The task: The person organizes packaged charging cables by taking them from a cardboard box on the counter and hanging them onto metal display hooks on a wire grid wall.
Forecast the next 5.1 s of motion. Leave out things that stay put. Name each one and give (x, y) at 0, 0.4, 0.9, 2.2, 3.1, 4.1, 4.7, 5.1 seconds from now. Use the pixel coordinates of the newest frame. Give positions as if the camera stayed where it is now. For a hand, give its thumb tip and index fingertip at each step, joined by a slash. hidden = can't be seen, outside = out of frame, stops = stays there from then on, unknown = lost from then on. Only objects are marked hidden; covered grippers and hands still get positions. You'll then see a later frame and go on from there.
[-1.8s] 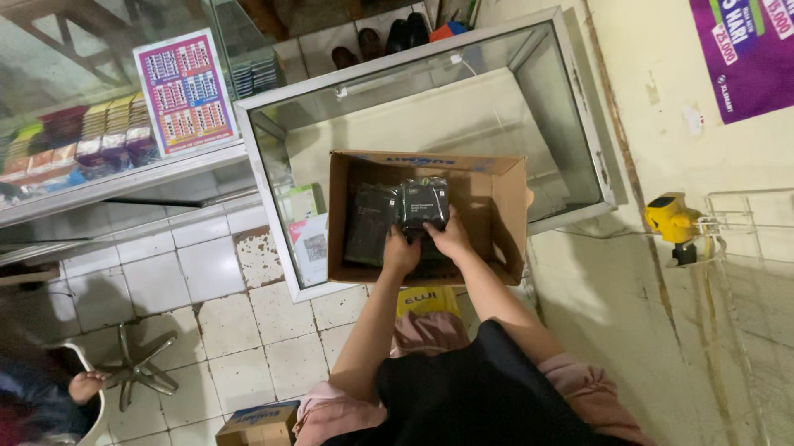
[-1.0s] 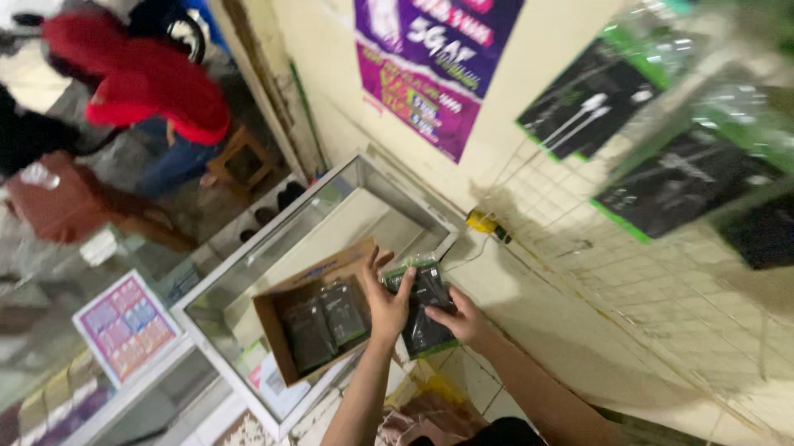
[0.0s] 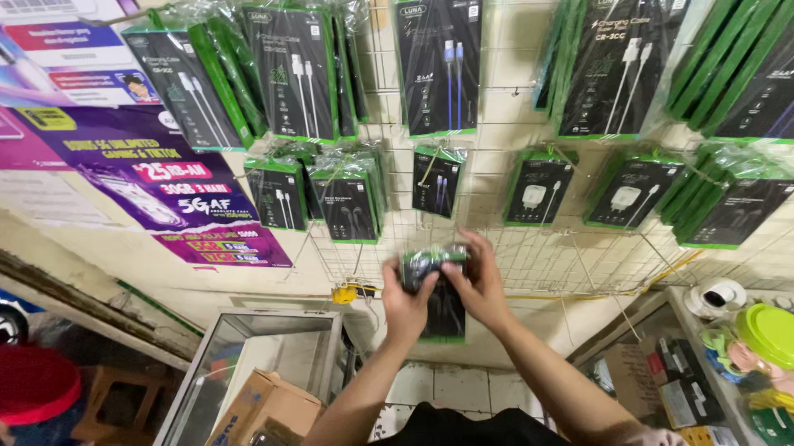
black and green cable packs: (437, 294) (429, 242) (432, 230) (446, 175) hidden hidden (454, 180) (454, 180)
black and green cable packs: outside outside outside outside outside outside (324, 342) (425, 268)
left hand: (436, 274)/(410, 259) (422, 218)/(409, 193) (421, 200)/(412, 177) (438, 190)/(425, 156) outside outside (312, 324)/(296, 315) (424, 245)/(392, 218)
right hand: (446, 267)/(460, 232) (434, 211)/(430, 194) (433, 195)/(426, 178) (449, 175)/(444, 148) outside/(253, 440) outside (331, 341)/(334, 317) (439, 244)/(450, 213)

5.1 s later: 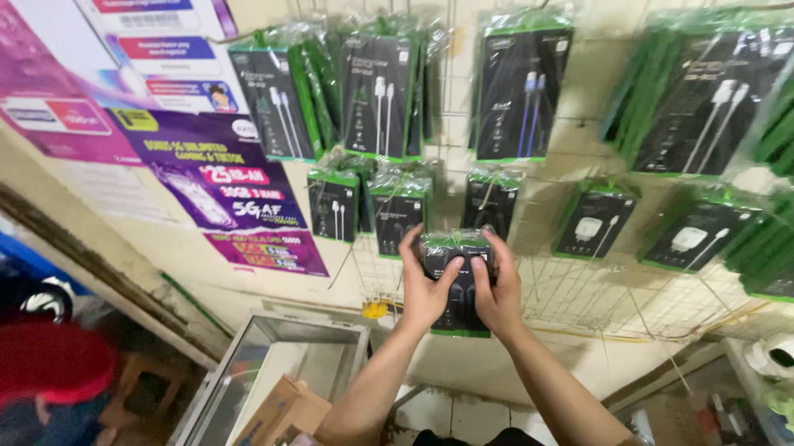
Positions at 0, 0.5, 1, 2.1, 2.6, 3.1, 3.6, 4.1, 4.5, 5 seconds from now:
black and green cable packs: (458, 284) (482, 260) (484, 245) (499, 216) stops
black and green cable packs: outside outside outside outside outside outside outside (342, 380) (467, 303) (498, 268)
left hand: (459, 261)/(430, 232) (479, 228)/(474, 210) (481, 218)/(476, 201) (407, 307)/(403, 291) outside outside outside (323, 348)/(296, 343) (463, 273)/(444, 256) (490, 227)/(481, 222)
right hand: (474, 262)/(488, 232) (500, 236)/(492, 212) (501, 225)/(491, 200) (415, 300)/(426, 283) (283, 429)/(278, 410) outside outside (355, 383)/(351, 366) (476, 284)/(495, 253) (514, 248)/(508, 223)

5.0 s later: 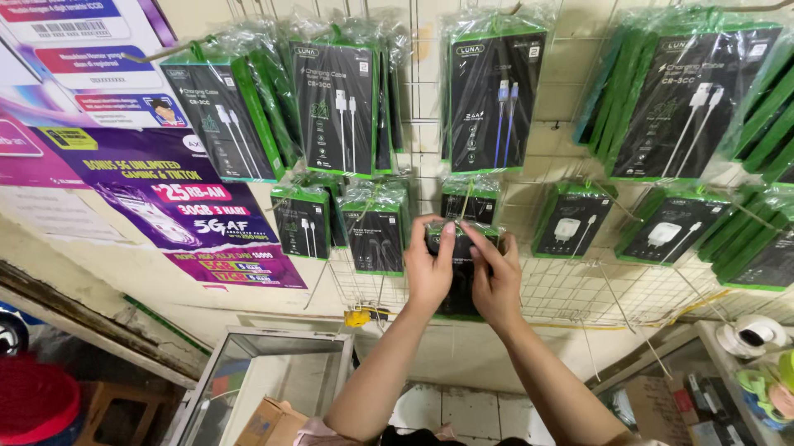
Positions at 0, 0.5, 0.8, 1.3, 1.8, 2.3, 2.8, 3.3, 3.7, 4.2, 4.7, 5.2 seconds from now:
black and green cable packs: (460, 270) (463, 263) (470, 249) (468, 219) (461, 224) (455, 229) (466, 233) stops
black and green cable packs: outside outside outside outside outside outside outside outside outside outside outside (295, 440)
left hand: (449, 228)/(441, 223) (454, 222)/(454, 217) (461, 211)/(461, 205) (461, 216)/(439, 193) (448, 219)/(444, 208) (435, 233)/(437, 227) (438, 292)/(422, 270) (287, 431)/(281, 417) outside outside outside (271, 409)/(232, 402)
right hand: (474, 249)/(466, 225) (476, 244)/(465, 221) (479, 233)/(472, 212) (477, 224)/(510, 197) (474, 227)/(500, 206) (466, 247)/(493, 220) (450, 289)/(492, 256) (294, 410)/(298, 362) outside/(249, 435) outside outside (316, 427)/(316, 417)

